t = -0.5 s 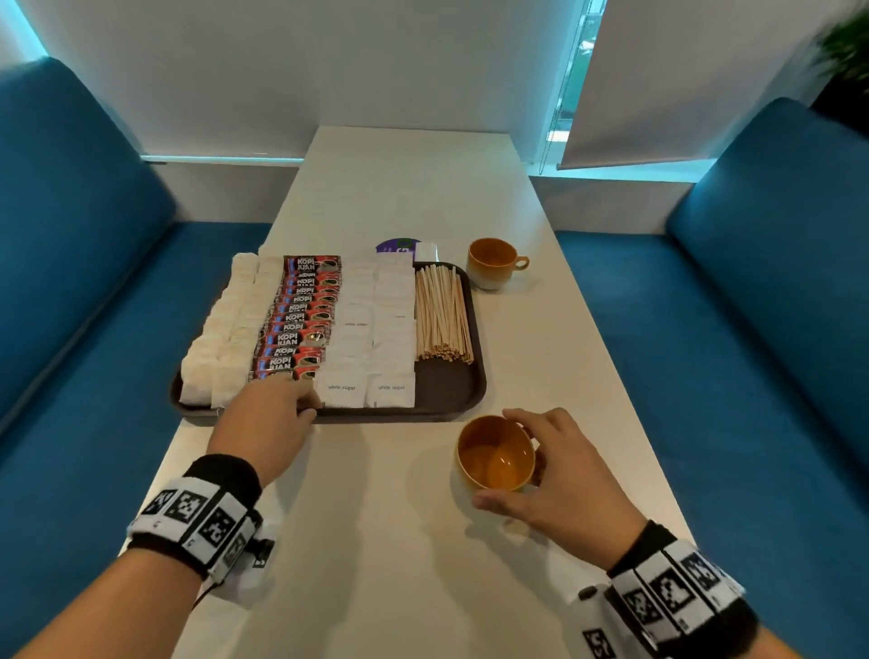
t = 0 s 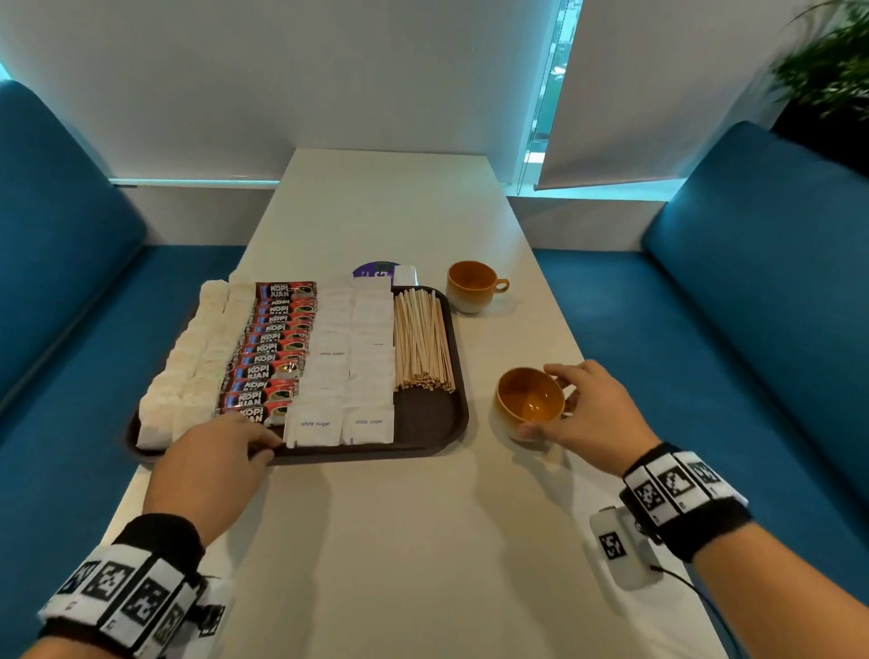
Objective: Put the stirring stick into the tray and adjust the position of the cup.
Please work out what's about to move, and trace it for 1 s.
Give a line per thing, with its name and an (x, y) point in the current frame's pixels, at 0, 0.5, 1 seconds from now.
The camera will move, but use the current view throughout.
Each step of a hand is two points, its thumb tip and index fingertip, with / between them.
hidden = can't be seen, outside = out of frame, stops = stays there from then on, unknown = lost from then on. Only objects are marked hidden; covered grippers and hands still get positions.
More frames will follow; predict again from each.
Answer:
orange ceramic cup: (530, 402) (495, 329) (482, 319)
right hand: (517, 433)/(542, 365) (492, 346)/(512, 303) (479, 335)/(498, 294)

